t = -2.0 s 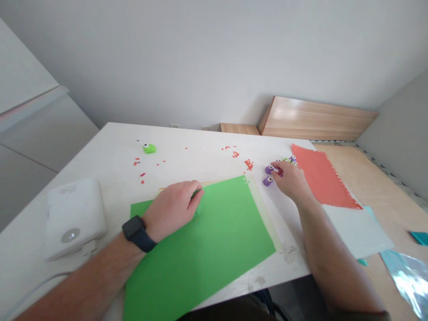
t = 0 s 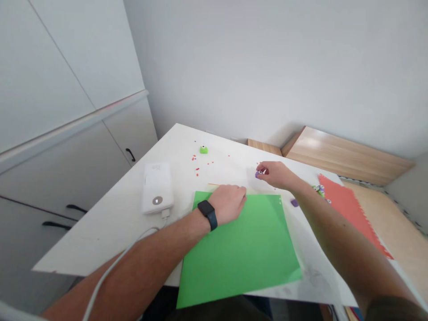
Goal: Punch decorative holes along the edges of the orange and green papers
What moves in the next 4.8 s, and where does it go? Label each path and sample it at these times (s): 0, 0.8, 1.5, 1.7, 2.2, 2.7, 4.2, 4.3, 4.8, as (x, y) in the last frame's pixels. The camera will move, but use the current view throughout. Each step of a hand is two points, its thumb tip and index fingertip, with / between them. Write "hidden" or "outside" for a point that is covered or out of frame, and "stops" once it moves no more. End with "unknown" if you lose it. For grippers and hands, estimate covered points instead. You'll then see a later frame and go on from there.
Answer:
green paper sheet: (238, 244) (235, 246) (239, 249) (239, 249) (240, 246) (238, 242) (239, 231) stops
green craft punch: (204, 150) (204, 150) (204, 150) (204, 150) (231, 155) (299, 186) (289, 197) stops
purple craft punch: (259, 174) (298, 177) stops
right hand: (259, 175)/(258, 172) (297, 176)/(298, 173) (209, 151)/(213, 144) (201, 153)/(203, 147) (229, 152)/(233, 151) (301, 187)/(294, 182) (295, 196)/(287, 192) (295, 197)/(286, 193) (292, 200)/(285, 195)

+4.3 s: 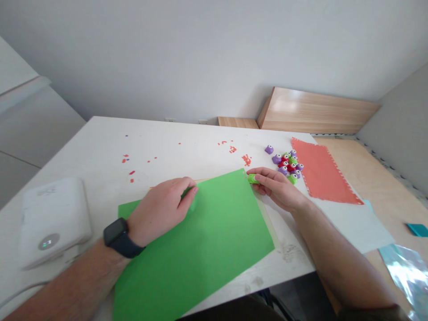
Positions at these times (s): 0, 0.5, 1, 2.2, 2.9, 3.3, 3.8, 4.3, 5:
right hand: (256, 177)/(249, 173) (253, 182)/(248, 176) (251, 186)/(246, 177) (250, 187)/(252, 177) (249, 187)/(266, 181) (248, 185)/(264, 181) (248, 186)/(265, 183) (246, 187)/(264, 185) (245, 187)/(263, 185)

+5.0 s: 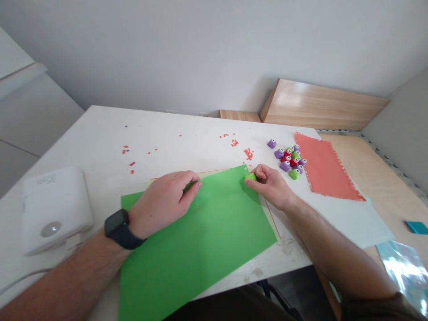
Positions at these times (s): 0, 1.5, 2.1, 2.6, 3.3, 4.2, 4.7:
green paper sheet: (196, 232) (201, 232) (202, 230) (198, 236) (190, 242) (188, 245) (187, 243)
green craft punch: (250, 177) (250, 180) (249, 178) (255, 173) (256, 169) (258, 168) (262, 164)
left hand: (200, 185)/(198, 188) (256, 198)/(251, 174) (253, 194)/(245, 167) (233, 176)/(232, 176) (222, 182)/(225, 175) (209, 186)/(214, 177) (207, 188)/(213, 180)
right hand: (246, 181)/(265, 180) (247, 188)/(265, 184) (246, 185)/(263, 183) (252, 175)/(266, 178) (257, 167)/(262, 165) (255, 175)/(253, 164) (264, 162)/(260, 160)

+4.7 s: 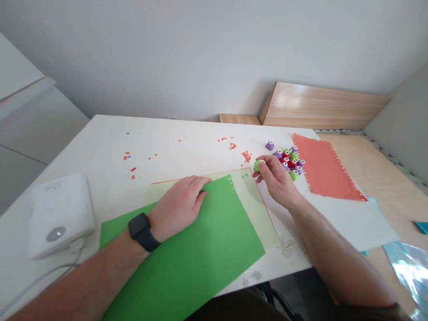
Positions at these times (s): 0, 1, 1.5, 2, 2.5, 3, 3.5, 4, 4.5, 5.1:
green paper sheet: (185, 246) (184, 250) (185, 250) (184, 252) (185, 252) (186, 254) (186, 255) stops
green craft punch: (259, 166) (248, 165) (250, 163) (250, 162) (253, 160) (253, 159) (260, 155) (281, 159) (294, 189) (299, 192)
left hand: (205, 192)/(211, 183) (207, 196)/(214, 188) stops
right hand: (261, 164)/(257, 162) (251, 163)/(248, 161) (254, 160)/(251, 160) (256, 160)/(251, 158) (257, 158)/(253, 156) (257, 158)/(254, 155) (266, 153)/(261, 150) (285, 155)/(281, 155) (293, 186)/(293, 183) (288, 182)/(291, 175)

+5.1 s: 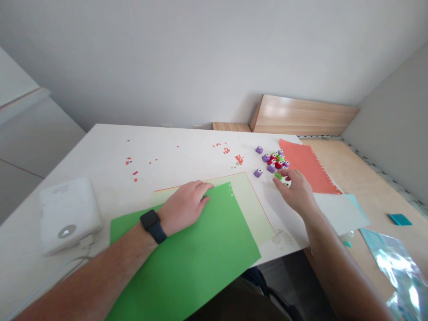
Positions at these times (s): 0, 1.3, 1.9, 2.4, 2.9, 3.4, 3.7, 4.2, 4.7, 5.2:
green paper sheet: (185, 248) (186, 247) (187, 246) (186, 243) (184, 241) stops
purple craft punch: (258, 173) (258, 171) (252, 174) (244, 177) (239, 181) (237, 183) (236, 185) stops
left hand: (208, 197)/(214, 189) (207, 197)/(213, 190) (208, 193)/(209, 192) (206, 188)/(206, 193) (205, 185)/(204, 190) stops
right hand: (275, 179)/(277, 173) (256, 173)/(258, 167) (249, 174)/(248, 175) (242, 181)/(243, 181) (239, 183)/(238, 187) (238, 183)/(238, 189) (236, 184)/(237, 192) (233, 189)/(234, 194) stops

